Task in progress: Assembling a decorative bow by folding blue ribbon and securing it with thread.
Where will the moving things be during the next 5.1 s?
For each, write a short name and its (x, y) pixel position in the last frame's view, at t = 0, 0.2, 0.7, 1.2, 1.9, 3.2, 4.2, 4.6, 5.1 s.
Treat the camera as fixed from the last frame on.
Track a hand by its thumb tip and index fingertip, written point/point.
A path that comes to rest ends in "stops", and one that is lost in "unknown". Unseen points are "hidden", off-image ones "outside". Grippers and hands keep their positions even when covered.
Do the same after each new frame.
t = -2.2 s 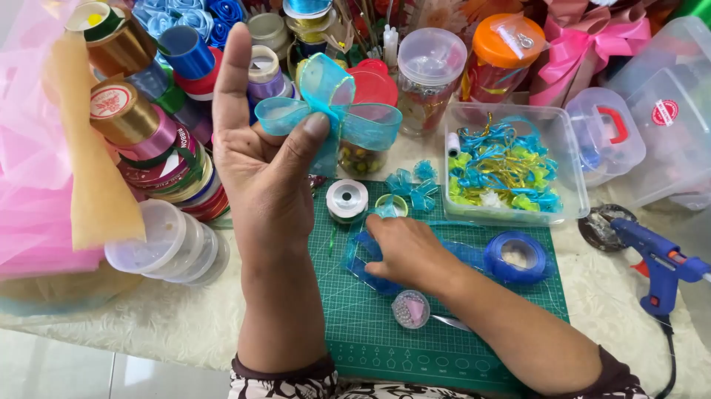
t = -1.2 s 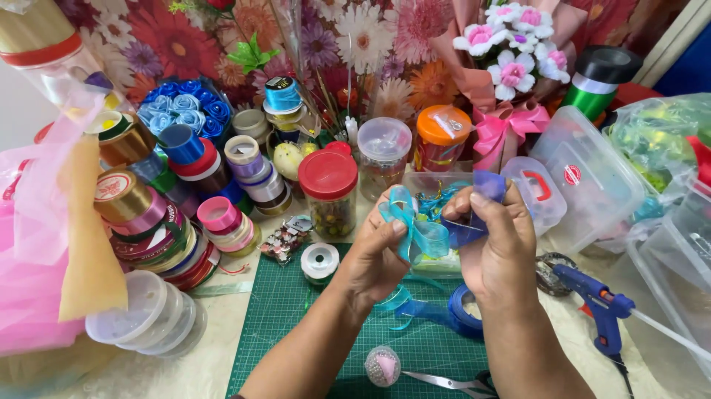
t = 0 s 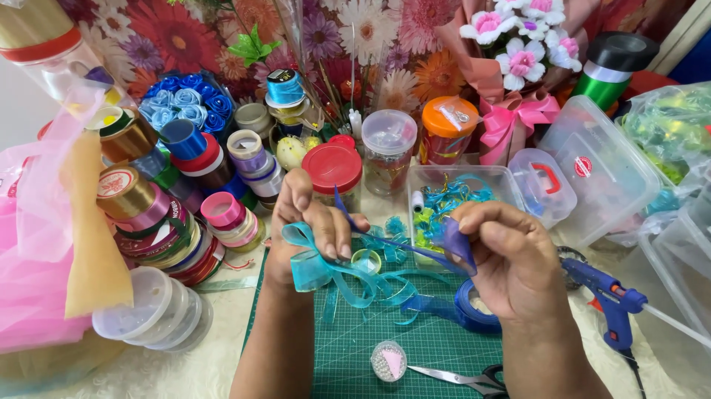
turquoise sheer ribbon bow: (319, 264) (353, 308) (384, 368) (392, 367) (381, 316) (402, 214) (417, 222) (419, 235) (398, 223)
dark blue ribbon piece: (447, 246) (428, 253) (422, 290) (399, 278) (426, 251) (380, 204) (391, 210) (400, 213) (430, 217)
left hand: (319, 260)/(297, 205) (347, 305)/(331, 242) (377, 375)/(395, 336) (383, 368)/(400, 329) (373, 317)/(355, 265) (398, 218)/(368, 195) (409, 227)/(383, 205) (410, 238)/(387, 213) (386, 228)/(362, 199)
right hand: (491, 229)/(474, 231) (451, 232)/(443, 219) (421, 273)/(409, 279) (398, 293)/(405, 292) (429, 225)/(434, 203) (407, 225)/(411, 216) (420, 214)/(428, 198) (415, 222)/(419, 209) (437, 215)/(446, 197)

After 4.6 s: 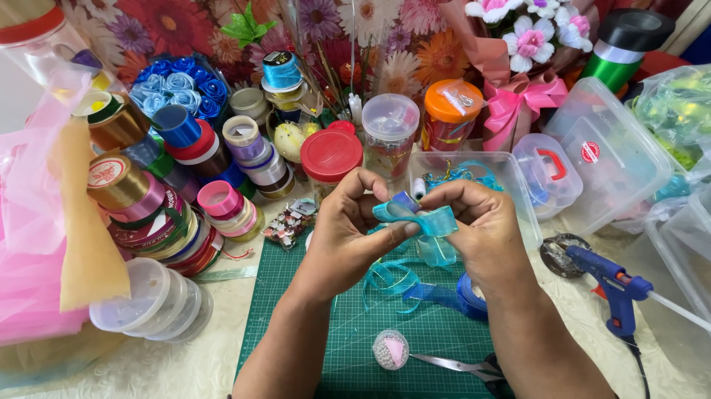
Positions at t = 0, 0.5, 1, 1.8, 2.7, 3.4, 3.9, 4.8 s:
turquoise sheer ribbon bow: (422, 225) (401, 213) (394, 186) (393, 192) (406, 254) (454, 279) (445, 261) (436, 262)
dark blue ribbon piece: (403, 203) (434, 207) (439, 191) (416, 177) (412, 195) (441, 194) (441, 188) (422, 191)
left hand: (414, 229)/(389, 203) (388, 218)/(363, 188) (390, 177)/(393, 164) (389, 187)/(384, 167) (408, 261)/(388, 205) (434, 274)/(426, 265) (430, 256)/(414, 252) (425, 262)/(408, 251)
right hand: (418, 212)/(422, 198) (441, 204)/(451, 185) (460, 184)/(474, 172) (437, 183)/(450, 180) (425, 197)/(427, 193) (453, 199)/(448, 188) (451, 202)/(456, 193) (440, 214)/(437, 206)

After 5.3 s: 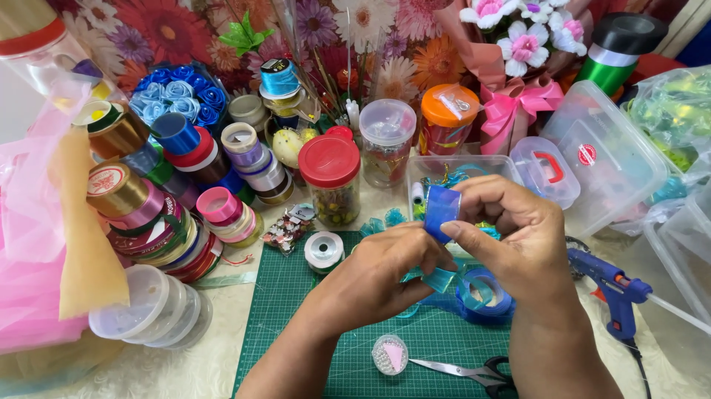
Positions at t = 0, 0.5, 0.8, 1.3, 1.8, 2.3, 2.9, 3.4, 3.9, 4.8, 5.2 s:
turquoise sheer ribbon bow: (442, 280) (450, 276) (450, 276) (443, 271) (446, 273) (441, 278) (439, 275) (432, 268) (426, 234) (423, 210) (416, 212)
dark blue ribbon piece: (442, 211) (446, 205) (449, 201) (444, 204) (446, 202) (444, 206) (436, 207) (430, 203) (444, 198) (444, 184) (443, 200)
left hand: (433, 275)/(437, 269) (433, 273)/(421, 272) (435, 271)/(423, 271) (432, 267)/(419, 266) (433, 267)/(422, 267) (421, 272)/(425, 267) (416, 275)/(415, 268) (415, 269)/(402, 261) (426, 235)/(385, 220) (421, 214)/(384, 180) (415, 211)/(382, 172)
right hand: (445, 226)/(460, 213) (454, 208)/(459, 206) (456, 200)/(461, 201) (438, 221)/(454, 215) (438, 222)/(438, 214) (438, 223)/(437, 211) (433, 228)/(434, 222) (438, 225)/(451, 199) (445, 206)/(445, 204) (424, 205)/(416, 203) (429, 214)/(424, 211)

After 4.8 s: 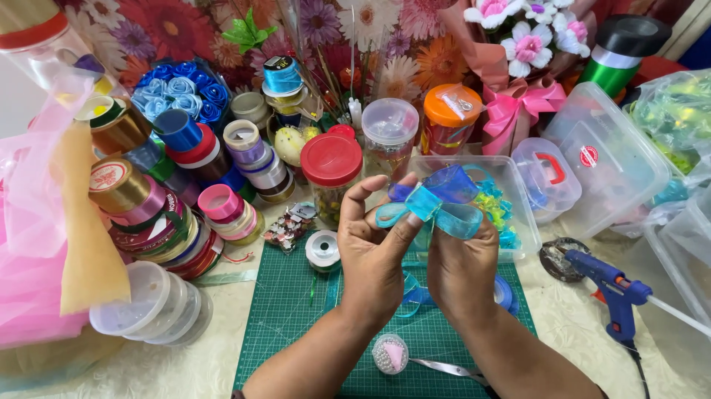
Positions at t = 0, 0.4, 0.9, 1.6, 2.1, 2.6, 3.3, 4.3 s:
turquoise sheer ribbon bow: (425, 209) (418, 211) (412, 214) (423, 210) (423, 201) (427, 200) (440, 194) (434, 207)
dark blue ribbon piece: (448, 184) (446, 200) (440, 212) (449, 196) (445, 180) (433, 173) (443, 156) (433, 174)
left hand: (424, 213)/(387, 180) (418, 211)/(385, 172) (420, 215)/(391, 162) (417, 214)/(369, 168) (421, 208)/(387, 170) (374, 190)/(387, 153) (420, 226)/(398, 148) (412, 220)/(386, 157)
right hand: (427, 205)/(419, 202) (432, 214)/(427, 211) (430, 215)/(425, 219) (414, 237)/(422, 209) (431, 200)/(425, 198) (419, 201)/(420, 203) (438, 192)/(435, 195) (437, 207)/(428, 199)

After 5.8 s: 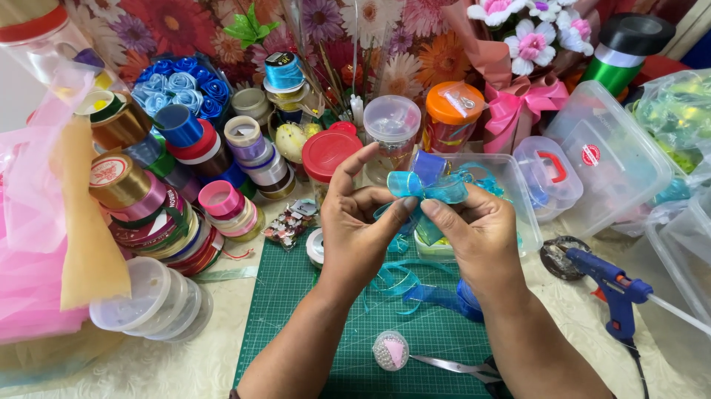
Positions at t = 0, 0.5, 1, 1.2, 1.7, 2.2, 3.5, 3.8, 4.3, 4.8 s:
turquoise sheer ribbon bow: (423, 194) (431, 190) (418, 191) (416, 200) (417, 208) (425, 195) (430, 207) (433, 208) (433, 208) (429, 201)
dark blue ribbon piece: (429, 167) (441, 162) (435, 166) (440, 178) (450, 202) (463, 192) (391, 207) (393, 207) (391, 208) (390, 202)
left hand: (413, 199)/(376, 147) (406, 190)/(399, 153) (413, 196)/(369, 152) (415, 206)/(363, 142) (413, 218)/(369, 138) (433, 219)/(376, 140) (422, 213)/(367, 144) (425, 213)/(372, 145) (428, 222)/(382, 143) (425, 210)/(380, 144)
right hand: (426, 203)/(421, 197) (428, 187)/(425, 189) (419, 196)/(421, 183) (413, 223)/(445, 147) (417, 216)/(437, 168) (432, 195)/(453, 164) (428, 213)/(437, 196) (431, 209)/(437, 201) (431, 210)/(434, 204) (429, 195)/(431, 196)

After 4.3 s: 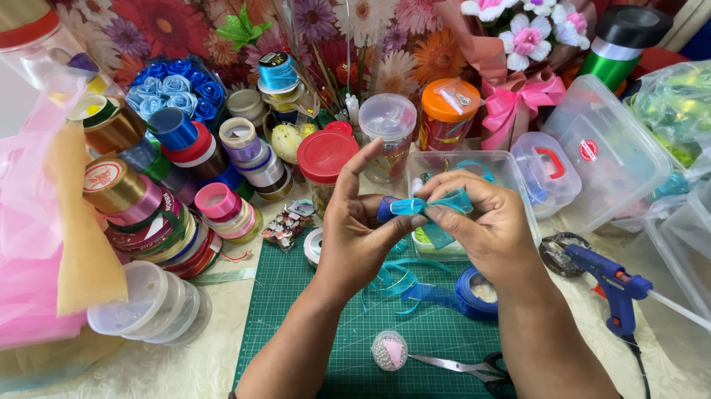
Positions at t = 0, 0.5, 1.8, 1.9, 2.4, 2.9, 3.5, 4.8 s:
turquoise sheer ribbon bow: (428, 207) (423, 200) (422, 206) (423, 205) (311, 166) (160, 177) (190, 171) (515, 298)
dark blue ribbon piece: (386, 208) (384, 202) (385, 212) (386, 210) (342, 142) (178, 132) (211, 130) (542, 305)
small round clear container of beads: (389, 350) (389, 350) (389, 350) (389, 350) (389, 350) (368, 345) (337, 307) (337, 307)
left hand: (423, 221)/(376, 142) (420, 209)/(374, 143) (419, 216)/(387, 147) (420, 214)/(385, 146) (312, 171)/(241, 120) (153, 191)/(81, 165) (187, 182)/(108, 155) (507, 296)/(500, 267)
right hand: (426, 209)/(429, 203) (423, 195)/(425, 195) (427, 211)/(438, 187) (427, 209)/(440, 185) (404, 340)/(384, 301) (372, 368)/(353, 331) (416, 357)/(400, 339) (540, 317)/(528, 312)

